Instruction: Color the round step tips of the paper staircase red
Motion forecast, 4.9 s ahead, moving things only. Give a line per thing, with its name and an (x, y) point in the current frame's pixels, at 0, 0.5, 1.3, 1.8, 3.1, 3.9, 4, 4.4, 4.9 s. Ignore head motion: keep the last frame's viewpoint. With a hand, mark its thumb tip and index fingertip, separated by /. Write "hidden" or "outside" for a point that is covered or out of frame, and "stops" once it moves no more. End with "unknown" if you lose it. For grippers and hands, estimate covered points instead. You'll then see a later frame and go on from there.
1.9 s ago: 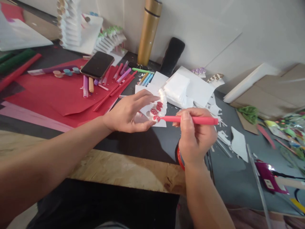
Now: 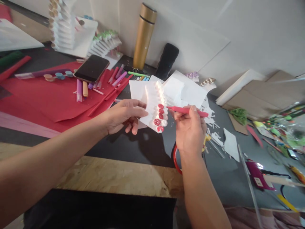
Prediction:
red marker pen: (188, 111) (189, 116) (182, 122) (177, 125) (177, 125) (181, 125) stops
white paper staircase with red step tips: (156, 107) (151, 100) stops
left hand: (149, 115)/(150, 111) (145, 103)/(144, 106) (153, 113)/(144, 92) stops
right hand: (195, 106)/(185, 111) (191, 109)/(185, 118) (178, 119)/(174, 118) (169, 124)/(168, 120) (170, 122)/(170, 121) (174, 121)/(173, 120) stops

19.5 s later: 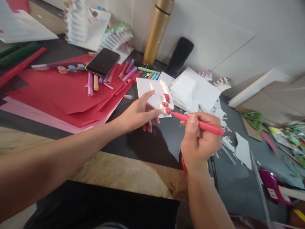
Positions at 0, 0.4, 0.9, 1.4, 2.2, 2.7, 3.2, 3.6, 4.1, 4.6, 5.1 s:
red marker pen: (197, 122) (204, 122) (211, 121) (228, 124) (232, 124) (210, 124) (218, 126) (207, 130) (210, 125) (220, 127) (163, 141)
white paper staircase with red step tips: (162, 97) (162, 97) (160, 94) (158, 99) (155, 103) (164, 119) (163, 124) (163, 123) (160, 126) (160, 124) (154, 120)
left hand: (163, 111)/(155, 91) (164, 108)/(156, 88) (156, 105)/(155, 91) (145, 99)/(153, 88) (135, 87)/(150, 81) (152, 106)/(158, 96) (150, 104)/(159, 98) (151, 100)/(158, 98) (142, 120)/(161, 99) (146, 119)/(160, 99) (146, 117)/(160, 98)
right hand: (189, 119)/(188, 117) (199, 118)/(196, 116) (210, 116)/(204, 115) (229, 118)/(221, 118) (233, 119)/(224, 117) (208, 121)/(205, 115) (216, 122)/(211, 116) (199, 127)/(199, 117) (205, 123)/(203, 115) (206, 117)/(201, 112) (152, 130)/(152, 132)

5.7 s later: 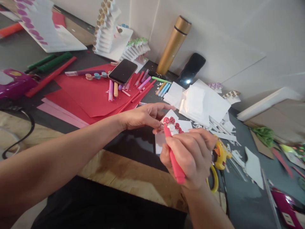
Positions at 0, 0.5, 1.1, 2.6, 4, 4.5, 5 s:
red marker pen: (173, 153) (173, 151) (174, 152) (177, 151) (189, 149) (201, 134) (199, 134)
right hand: (166, 144)/(167, 143) (166, 143)/(167, 141) (166, 142)/(167, 142) (169, 142)/(170, 140) (179, 138)/(179, 137) (194, 130)/(189, 129) (192, 131)/(187, 128)

